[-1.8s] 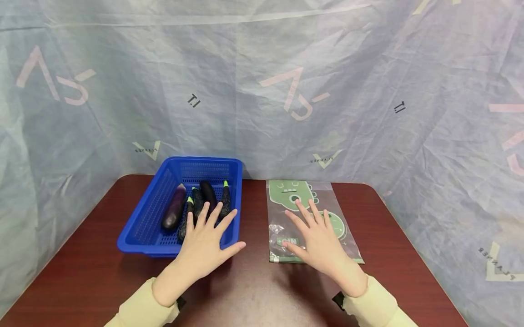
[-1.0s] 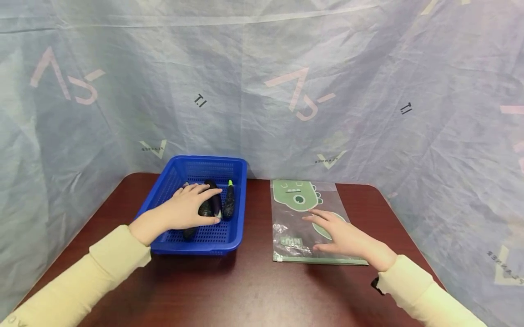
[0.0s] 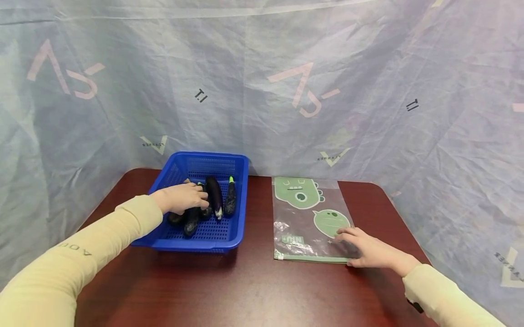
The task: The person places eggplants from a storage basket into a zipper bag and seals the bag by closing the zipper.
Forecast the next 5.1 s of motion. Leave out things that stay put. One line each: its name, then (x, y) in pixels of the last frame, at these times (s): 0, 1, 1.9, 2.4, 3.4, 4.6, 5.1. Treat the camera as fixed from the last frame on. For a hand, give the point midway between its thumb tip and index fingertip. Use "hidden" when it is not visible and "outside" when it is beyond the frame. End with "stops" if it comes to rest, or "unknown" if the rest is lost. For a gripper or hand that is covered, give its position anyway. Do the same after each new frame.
clear zipper bag with green dinosaur print: (314, 217) (313, 216) (312, 215) (311, 212) (312, 209) stops
dark bumpy eggplant with green stem: (192, 218) (189, 220) (207, 210) (212, 202) (218, 182) (249, 190) (260, 200)
left hand: (194, 210) (192, 216) (202, 214) (207, 205) (210, 182) (238, 187) (255, 198)
right hand: (342, 252) (347, 251) (353, 237) (355, 230) (356, 224) (353, 217) (352, 217)

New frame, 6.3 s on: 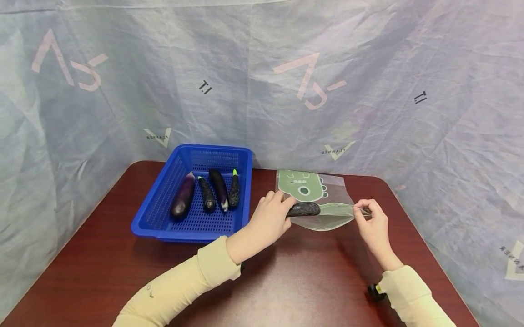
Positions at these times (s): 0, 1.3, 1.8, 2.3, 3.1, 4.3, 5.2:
dark bumpy eggplant with green stem: (295, 210) (308, 222) (312, 223) (307, 226) (304, 228) (313, 220) (315, 221)
left hand: (293, 211) (313, 228) (317, 232) (312, 241) (295, 244) (316, 235) (316, 237)
right hand: (357, 208) (351, 209) (344, 210) stops

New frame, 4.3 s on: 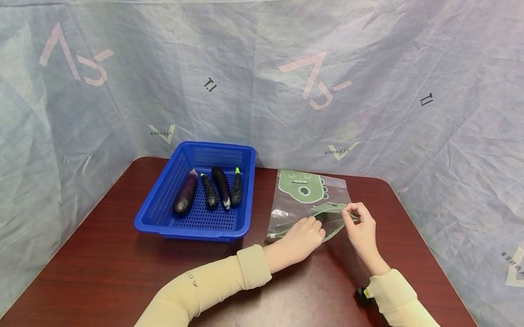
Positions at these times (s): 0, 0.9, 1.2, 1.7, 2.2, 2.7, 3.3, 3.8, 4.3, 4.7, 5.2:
left hand: (319, 235) (318, 237) (317, 239) (313, 233) (309, 217) (295, 199) (261, 183) (239, 184) (222, 190) (213, 195) (210, 196)

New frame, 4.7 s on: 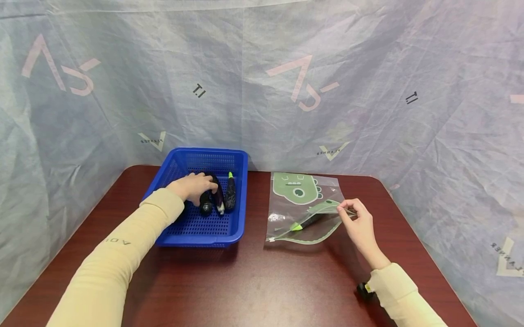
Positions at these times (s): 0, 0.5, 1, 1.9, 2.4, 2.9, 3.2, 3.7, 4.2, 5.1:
dark bumpy eggplant with green stem: (204, 199) (204, 198) (204, 199) (204, 191) (204, 185) (206, 178) (209, 174) (213, 169) (222, 172) (238, 190)
left hand: (206, 200) (203, 201) (202, 200) (206, 197) (208, 191) (213, 181) (218, 176) (219, 171) (228, 175) (242, 190)

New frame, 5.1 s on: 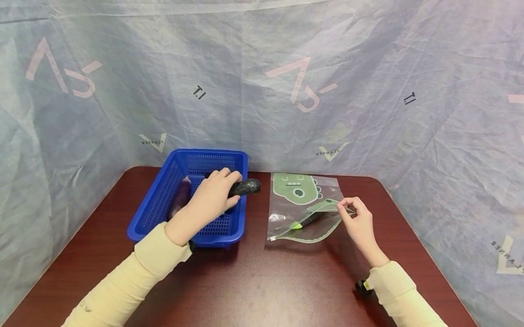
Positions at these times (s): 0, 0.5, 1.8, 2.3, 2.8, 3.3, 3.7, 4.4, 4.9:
dark bumpy eggplant with green stem: (236, 189) (247, 203) (274, 229) (284, 234) (296, 230) stops
left hand: (241, 190) (252, 204) (281, 229) (289, 233) (298, 232) (305, 228) (311, 228) (310, 231) (306, 235)

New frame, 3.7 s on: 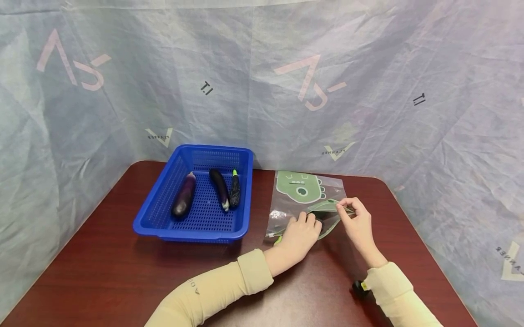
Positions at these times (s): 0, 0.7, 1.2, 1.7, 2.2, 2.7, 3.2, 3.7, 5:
dark bumpy eggplant with green stem: (303, 229) (303, 228) (302, 227) (300, 229) (299, 231) (300, 230) (304, 226) (311, 224) (317, 216)
left hand: (315, 227) (314, 231) (311, 234) (297, 238) (287, 242) (289, 240) (298, 236) (306, 234) (317, 230)

